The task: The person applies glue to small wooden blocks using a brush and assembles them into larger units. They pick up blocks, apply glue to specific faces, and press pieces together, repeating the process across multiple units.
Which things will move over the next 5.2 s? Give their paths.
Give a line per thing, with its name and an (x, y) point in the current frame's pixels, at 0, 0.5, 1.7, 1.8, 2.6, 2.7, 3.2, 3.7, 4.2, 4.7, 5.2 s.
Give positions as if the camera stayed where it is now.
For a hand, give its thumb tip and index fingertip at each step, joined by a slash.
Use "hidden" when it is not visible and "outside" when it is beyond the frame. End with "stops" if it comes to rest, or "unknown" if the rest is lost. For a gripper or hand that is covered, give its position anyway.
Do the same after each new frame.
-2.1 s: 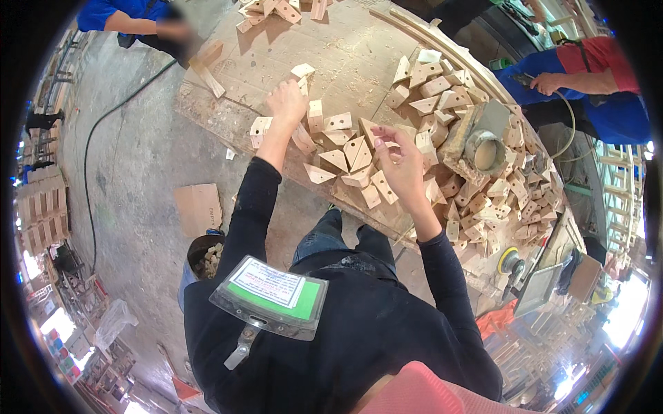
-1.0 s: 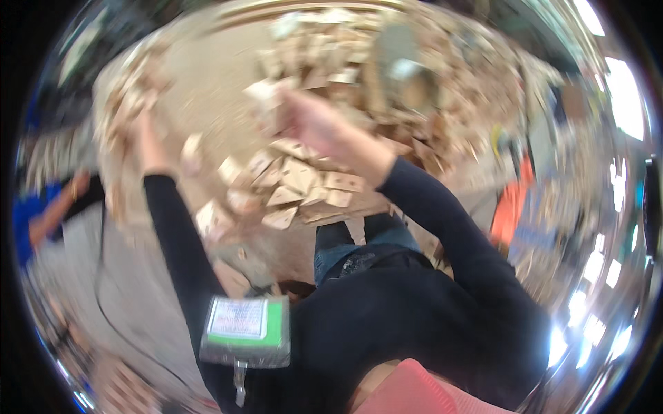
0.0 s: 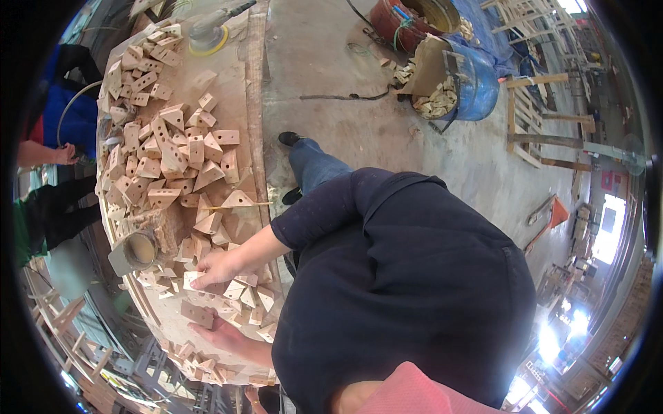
wooden corner block with drilled holes: (195, 280) (195, 227) (232, 61) (238, 61) (243, 76) (240, 75) (230, 64) (204, 145) (196, 222) (189, 252) (229, 262)
wooden corner block with drilled holes: (197, 314) (191, 260) (237, 71) (245, 69) (251, 77) (250, 77) (236, 72) (210, 164) (195, 257) (194, 282) (238, 277)
yellow-pad orbital sander: (208, 36) (208, 36) (208, 36) (207, 38) (236, 56) (241, 49) (211, 44) (203, 48) stops
left hand: (190, 326)/(189, 310) (197, 271)/(181, 261) (253, 61)/(217, 74) (259, 63)/(224, 72) (262, 69)/(229, 77) (262, 70)/(228, 76) (251, 57)/(218, 75) (220, 132)/(193, 164) (209, 243)/(186, 265) (205, 281)/(183, 286) (237, 291)/(224, 268)
right hand: (190, 288)/(198, 283) (188, 210)/(184, 229) (222, 33)/(207, 30) (217, 29)/(198, 22) (235, 50)/(214, 51) (239, 45)/(218, 46) (218, 41)/(196, 34) (207, 91)/(181, 87) (203, 221)/(187, 216) (203, 256)/(180, 244) (234, 251)/(213, 250)

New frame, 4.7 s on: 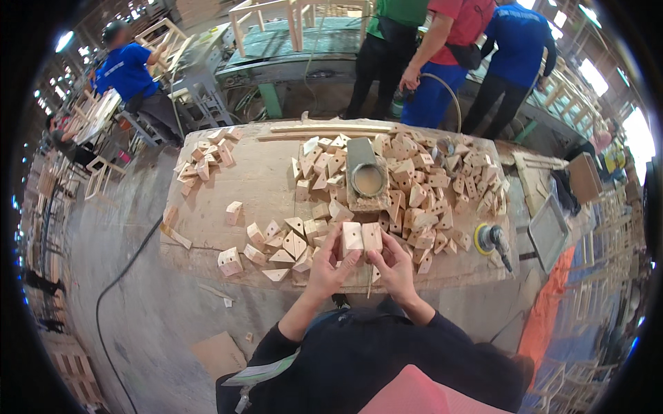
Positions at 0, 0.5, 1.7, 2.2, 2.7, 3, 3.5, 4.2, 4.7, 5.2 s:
wooden corner block with drilled holes: (372, 237) (355, 269) (311, 248) (316, 245) (341, 231) (338, 223) (325, 220) (348, 202) (356, 212) (357, 224)
wooden corner block with drilled holes: (352, 238) (339, 273) (298, 249) (301, 247) (325, 234) (323, 227) (312, 223) (328, 204) (332, 213) (331, 225)
thin wooden glue brush: (370, 279) (370, 279) (375, 254) (377, 262) (427, 212) (412, 195) (399, 190) (405, 188) (403, 201) (408, 214)
left hand: (357, 252)/(345, 222) (332, 272)/(344, 260) (288, 241)/(304, 233) (290, 241)/(309, 232) (312, 227)/(337, 217) (310, 219)/(329, 211) (298, 216)/(317, 209) (313, 199)/(339, 195) (310, 207)/(348, 200) (306, 209)/(354, 207)
right hand: (371, 251)/(376, 228) (365, 277)/(365, 256) (370, 280)/(370, 271) (375, 274)/(375, 268) (433, 210)/(425, 207) (407, 193)/(406, 192) (400, 190)/(397, 188) (413, 186)/(409, 187) (413, 200)/(415, 200) (419, 210)/(421, 211)

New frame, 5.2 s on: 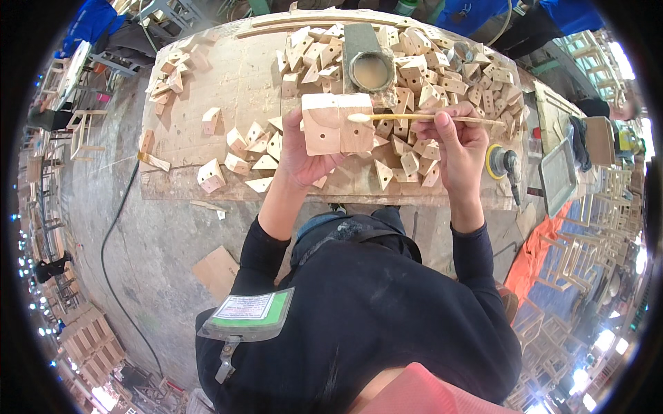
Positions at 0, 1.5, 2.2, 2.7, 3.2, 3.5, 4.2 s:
wooden corner block with drilled holes: (355, 123) (336, 126) (316, 106) (298, 58) (274, 13) (278, 7) (379, 2)
wooden corner block with drilled holes: (321, 124) (301, 105) (284, 86) (271, 53) (258, 12) (266, 8) (371, 1)
thin wooden glue brush: (427, 117) (405, 166) (409, 122) (358, 110) (503, 119) (530, 164) (515, 154)
left hand: (288, 104)/(352, 102) (356, 140)/(287, 86) (337, 128)/(268, 76) (303, 90)/(260, 57) (249, 20)/(276, 21) (280, 12)/(259, 19) (447, 75)/(445, 55)
right hand: (441, 115)/(442, 116) (411, 178)/(427, 174) (418, 130)/(431, 132) (372, 130)/(382, 129) (516, 140)/(517, 133) (542, 182)/(539, 173) (517, 145)/(522, 141)

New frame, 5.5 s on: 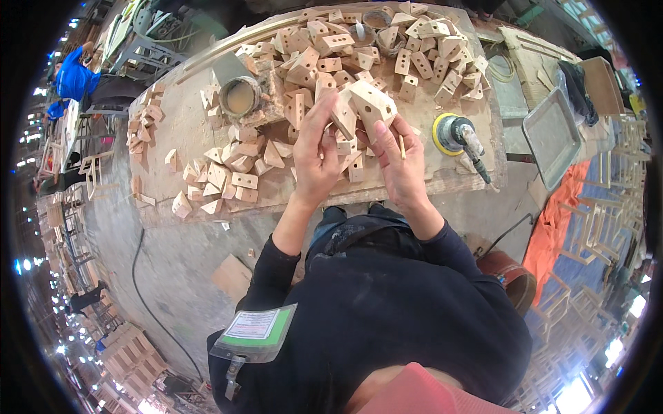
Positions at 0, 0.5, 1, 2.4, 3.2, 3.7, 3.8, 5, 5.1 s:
thin wooden glue brush: (402, 145) (407, 151) (397, 163) (267, 164) (281, 97) (285, 92) (285, 91) (241, 136) (239, 136)
wooden corner block with drilled holes: (343, 114) (326, 132) (335, 132) (218, 143) (188, 140) (196, 141) (195, 141) (201, 155) (197, 160)
wooden corner block with drilled holes: (373, 105) (375, 119) (359, 125) (225, 143) (195, 136) (207, 132) (208, 132) (222, 145) (218, 149)
left hand: (329, 131)/(334, 98) (327, 147)/(314, 115) (319, 142)/(322, 117) (218, 162)/(213, 127) (184, 143)/(194, 130) (183, 145)/(200, 126) (183, 145)/(200, 126) (171, 159)/(217, 123) (167, 160)/(212, 121)
right hand: (381, 122)/(375, 108) (391, 121)/(364, 117) (377, 131)/(352, 127) (247, 140)/(254, 111) (271, 98)/(278, 96) (288, 88)/(290, 88) (288, 87)/(290, 88) (250, 128)/(258, 127) (248, 128)/(258, 128)

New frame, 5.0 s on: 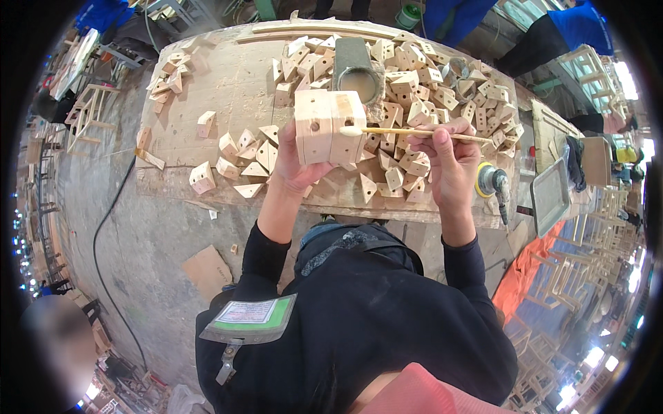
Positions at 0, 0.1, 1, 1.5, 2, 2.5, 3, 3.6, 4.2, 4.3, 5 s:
thin wooden glue brush: (416, 131) (420, 132) (436, 139) (414, 154) (414, 134) (378, 123) (411, 103) (455, 112) (291, 42) (274, 40) hidden
wooden corner block with drilled holes: (314, 126) (314, 130) (326, 102) (313, 95) (299, 85) (273, 82) (262, 41) (306, 25) (309, 31) stops
wooden corner block with drilled holes: (348, 126) (350, 129) (349, 127) (345, 118) (327, 107) (301, 102) (278, 38) (319, 27) (322, 32) stops
wooden corner block with drilled holes: hidden hidden hidden hidden hidden hidden hidden hidden (197, 61) (198, 62) (465, 206)
left hand: (280, 113)/(335, 101) (279, 112)/(341, 96) (363, 142)/(318, 82) (362, 134)/(301, 82) (341, 127)/(271, 80) (316, 122)/(245, 83) (279, 45)/(252, 41) (330, 36)/(294, 29) (206, 62)/(190, 67) (204, 62)/(194, 67) (296, 81)/(294, 63)
right hand: (441, 131)/(440, 133) (446, 132)/(446, 135) (460, 145)/(462, 149) (423, 167)/(438, 165) (435, 147)/(441, 150) (387, 137)/(400, 137) (413, 120)/(423, 125) (463, 125)/(467, 121) (302, 43)/(292, 45) (276, 54)/(268, 53) (452, 203)/(494, 193)

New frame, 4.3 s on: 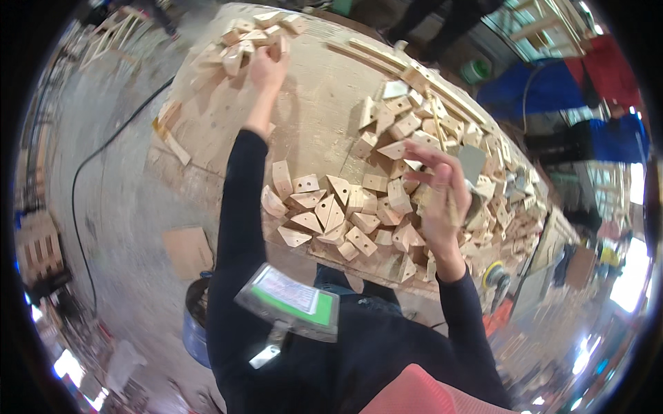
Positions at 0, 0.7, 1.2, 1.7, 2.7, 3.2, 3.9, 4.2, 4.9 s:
thin wooden glue brush: (440, 140) hidden hidden (480, 309) (385, 167) (380, 160) (376, 192) (421, 251) (510, 313)
wooden corner block with drilled holes: hidden hidden hidden hidden (350, 163) (350, 153) (346, 176) (400, 226) (474, 300)
wooden corner block with drilled holes: hidden hidden hidden hidden hidden (244, 63) (323, 176) (375, 217) (476, 293)
wooden corner block with drilled holes: (278, 49) (492, 336) hidden hidden hidden hidden hidden hidden hidden
left hand: (286, 52)/(269, 51) (443, 211)/(446, 181) (439, 315)/(450, 303) (364, 267)/(362, 248) (262, 79)/(245, 69) (254, 63)/(240, 58) (310, 179)/(318, 162) (352, 231)/(374, 193) (469, 307)/(484, 283)
right hand: (439, 164)/(424, 147) (483, 327)/(514, 336) (495, 378)/(505, 384) (454, 292)/(476, 294) (347, 179)/(364, 166) (341, 160)/(353, 144) (349, 191)/(355, 165) (379, 254)/(410, 212) (493, 307)/(509, 301)

